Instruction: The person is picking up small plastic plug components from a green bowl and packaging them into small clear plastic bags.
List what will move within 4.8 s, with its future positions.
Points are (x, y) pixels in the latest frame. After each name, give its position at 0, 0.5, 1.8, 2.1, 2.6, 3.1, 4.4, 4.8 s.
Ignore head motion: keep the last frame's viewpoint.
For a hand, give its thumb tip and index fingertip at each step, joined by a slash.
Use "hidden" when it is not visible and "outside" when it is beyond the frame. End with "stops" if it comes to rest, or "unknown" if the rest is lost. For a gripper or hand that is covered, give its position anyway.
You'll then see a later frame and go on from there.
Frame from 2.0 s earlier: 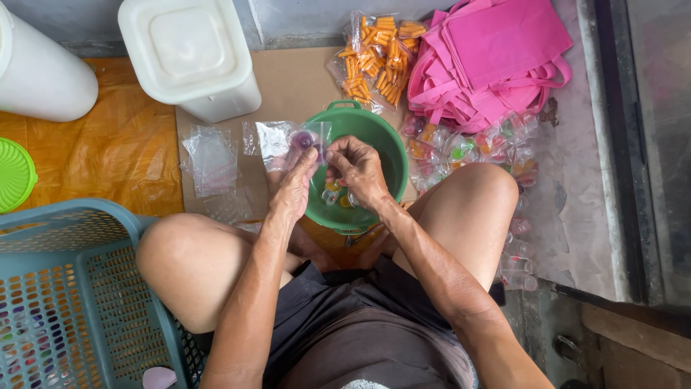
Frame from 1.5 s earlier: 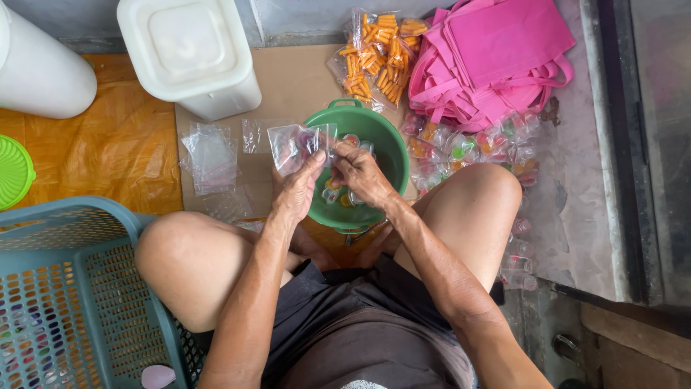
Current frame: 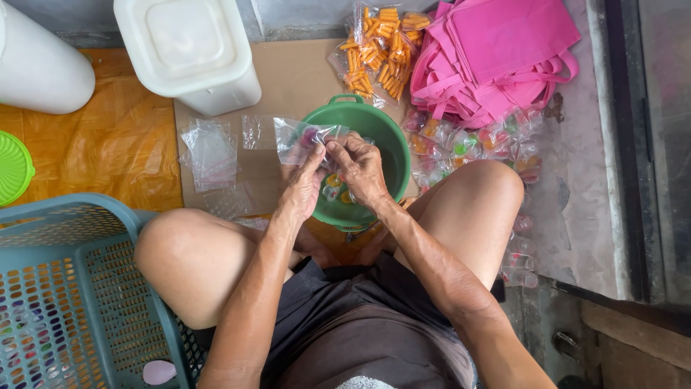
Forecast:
clear zip bag with purple jelly cup: (308, 140) (306, 144) (295, 143) (298, 149) (291, 146) (300, 145) stops
green jelly cup: hidden hidden (340, 145) (342, 143) (345, 140) (310, 140) (304, 138) (312, 137)
left hand: (327, 147)/(319, 134) (318, 146)/(313, 130) (307, 138)/(300, 125) (321, 149)/(293, 132) (309, 138)/(291, 137) (326, 148)/(304, 134) (324, 145)/(299, 133) (330, 149)/(308, 134)
right hand: (330, 145)/(325, 145) (336, 142)/(324, 136) (356, 131)/(356, 120) (345, 153)/(337, 149) (343, 149)/(339, 132) (329, 154)/(325, 151) (339, 139)/(326, 147) (332, 153)/(327, 147)

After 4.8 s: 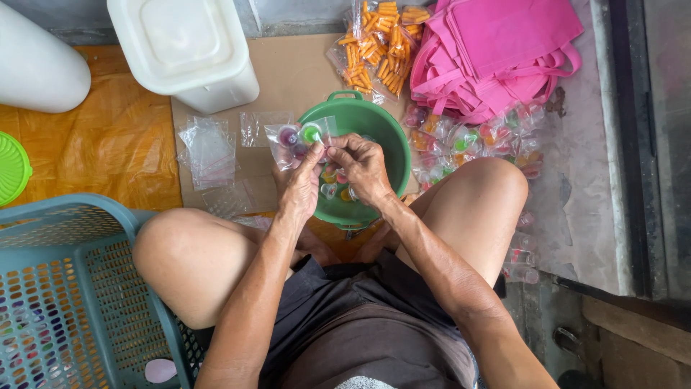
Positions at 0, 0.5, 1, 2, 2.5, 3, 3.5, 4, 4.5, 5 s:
clear zip bag with purple jelly cup: (299, 142) (299, 142) (310, 141) (330, 158) (333, 155) (335, 156) (338, 161) (345, 159) (434, 125) (382, 177)
green jelly cup: (310, 134) (306, 133) (317, 133) (323, 164) (326, 162) (327, 163) (327, 169) (341, 169) (423, 131) (371, 188)
left hand: (328, 146)/(306, 132) (321, 149)/(304, 135) (315, 143)/(310, 134) (323, 146)/(326, 144) (328, 144)/(326, 141) (328, 148)/(326, 148) (333, 152)/(330, 148) (334, 160)/(333, 157) (303, 142)/(301, 143) (376, 171)/(363, 151)
right hand: (330, 151)/(326, 145) (334, 149)/(329, 142) (339, 142)/(337, 143) (350, 143)/(359, 131) (354, 142)/(365, 128) (344, 145)/(360, 126) (346, 148)/(360, 131) (356, 148)/(372, 136) (462, 110)/(482, 112) (389, 165)/(405, 152)

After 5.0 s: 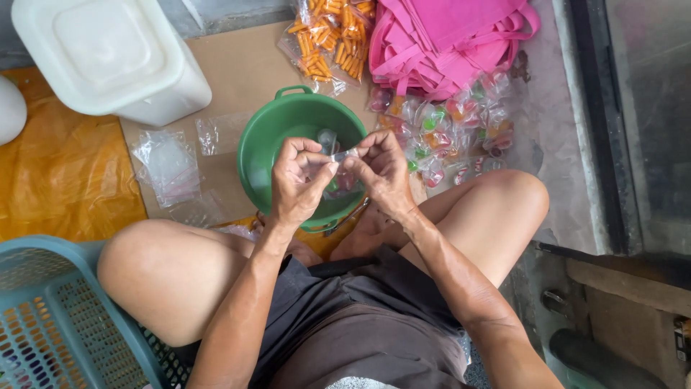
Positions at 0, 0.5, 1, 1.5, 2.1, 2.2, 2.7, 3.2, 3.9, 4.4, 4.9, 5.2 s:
clear zip bag with purple jelly cup: (341, 173) (342, 174) (425, 95) (419, 114) hidden hidden hidden hidden hidden hidden hidden hidden
clear zip bag: hidden hidden hidden hidden (166, 158) (166, 158) (148, 152) (242, 124) (222, 167) (234, 166) (252, 168) (244, 176)
green jelly cup: (331, 186) (335, 181) (418, 92) hidden hidden hidden hidden hidden hidden hidden hidden hidden
pink jelly cup: hidden hidden hidden hidden hidden hidden hidden hidden hidden (305, 163) (284, 170) (262, 171)
left hand: (333, 168)/(317, 149) (329, 160)/(312, 143) (266, 133)/(247, 129) (152, 127)/(139, 119) (181, 182)/(175, 172) (188, 187)/(184, 183) (156, 151)/(152, 152) (249, 165)/(243, 167) (250, 169)/(237, 164) (238, 162)/(245, 171) (275, 164)/(267, 165) (282, 172)/(267, 167)
right hand: (347, 160)/(362, 143) (359, 158)/(370, 150) (457, 94)/(468, 93) (439, 114)/(441, 120) (416, 98)/(428, 95) (418, 99)/(428, 97) (381, 81)/(383, 81) (258, 134)/(261, 140) (275, 151)/(281, 150) (312, 159)/(306, 159) (298, 170)/(294, 167) (282, 181)/(279, 178)

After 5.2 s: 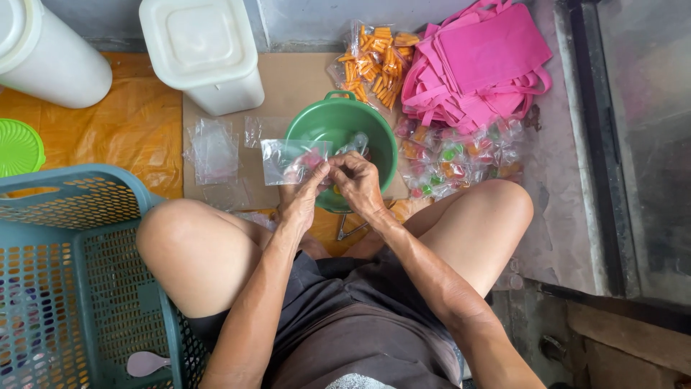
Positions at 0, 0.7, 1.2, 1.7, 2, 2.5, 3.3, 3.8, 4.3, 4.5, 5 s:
clear zip bag: (296, 162) (269, 153) (282, 152) (288, 153) (292, 156) (286, 155) (292, 161) stops
pink jelly cup: (313, 159) (278, 155) (293, 150) (297, 150) (302, 153) (292, 152) (294, 154) (299, 152) (301, 156) (294, 157) (291, 155)
left hand: (329, 163)/(316, 158) (297, 153)/(284, 150) (304, 153)/(298, 150) (310, 155)/(301, 146) (300, 153)/(304, 146) (302, 154)/(292, 145) (300, 157)/(298, 146) (314, 160)/(304, 147) (320, 163)/(309, 155) (302, 156)/(295, 154) (310, 161)/(298, 154)
right hand: (329, 170)/(327, 167) (325, 179)/(338, 171) (317, 160)/(323, 139) (320, 164)/(320, 142) (324, 162)/(319, 152) (320, 166)/(316, 164) (325, 171)/(315, 170) (343, 141)/(338, 141) (319, 162)/(327, 156) (322, 152)/(327, 150) (312, 175)/(310, 175)

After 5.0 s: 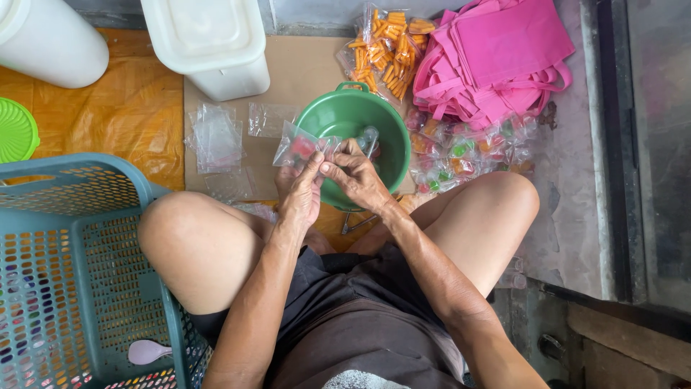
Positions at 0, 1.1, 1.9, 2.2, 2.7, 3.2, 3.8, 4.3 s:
clear zip bag: (306, 149) (295, 151) (295, 153) (300, 149) (290, 150) (291, 149) stops
pink jelly cup: (302, 146) (283, 141) (283, 143) (285, 136) (273, 138) stops
orange jelly cup: hidden hidden (330, 145) (320, 150) (293, 147) (292, 144) stops
yellow-orange jelly cup: (344, 183) (344, 183) (344, 183) (344, 183) (344, 183) hidden hidden (318, 167)
left hand: (323, 153)/(309, 144) (309, 146)/(288, 139) (307, 144)/(291, 142) (319, 149)/(295, 139) (312, 147)/(283, 139) (308, 147)/(285, 141) (318, 153)/(291, 141) (307, 152)/(290, 141)
right hand: (324, 168)/(322, 167) (331, 160)/(327, 150) (327, 157)/(332, 137) (332, 155)/(328, 147) (340, 136)/(337, 132) (347, 172)/(350, 167) (322, 161)/(327, 150) (315, 164)/(316, 156)

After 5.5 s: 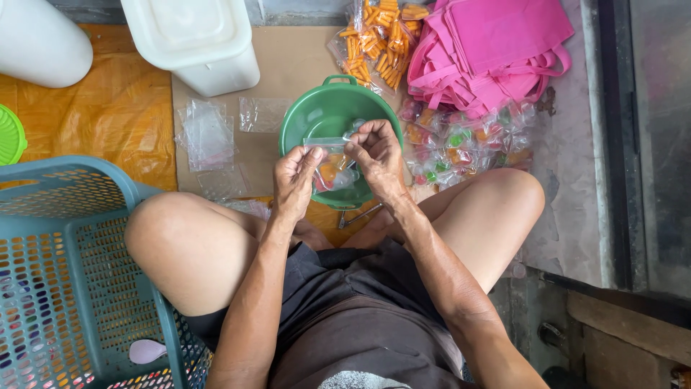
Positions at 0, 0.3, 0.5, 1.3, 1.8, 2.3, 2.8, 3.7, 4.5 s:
clear zip bag: (329, 164) (330, 164) (332, 166) (337, 166) (339, 164) (339, 167) (336, 166) (425, 153) hidden
pink jelly cup: (320, 182) (321, 183) (324, 184) (330, 184) hidden hidden hidden (403, 163) hidden
orange jelly cup: (328, 171) (329, 171) (331, 172) (338, 174) (344, 169) (344, 173) (343, 171) (415, 157) hidden
yellow-orange jelly cup: (339, 160) (340, 160) (342, 160) hidden hidden hidden hidden (435, 151) hidden
left hand: (321, 150)/(327, 154) (320, 150)/(327, 156) (324, 151)/(329, 157) (334, 155)/(336, 167) (338, 160)/(326, 141) (328, 162)/(307, 137) (314, 156)/(299, 144) (305, 134)/(293, 129) (260, 124)/(247, 125)
right hand: (348, 145)/(361, 129) (349, 143)/(361, 128) (345, 145)/(360, 129) (343, 150)/(356, 134) (345, 153)/(361, 140) (348, 153)/(366, 146) (354, 148)/(372, 146) (434, 132)/(433, 140) (422, 120)/(429, 108)

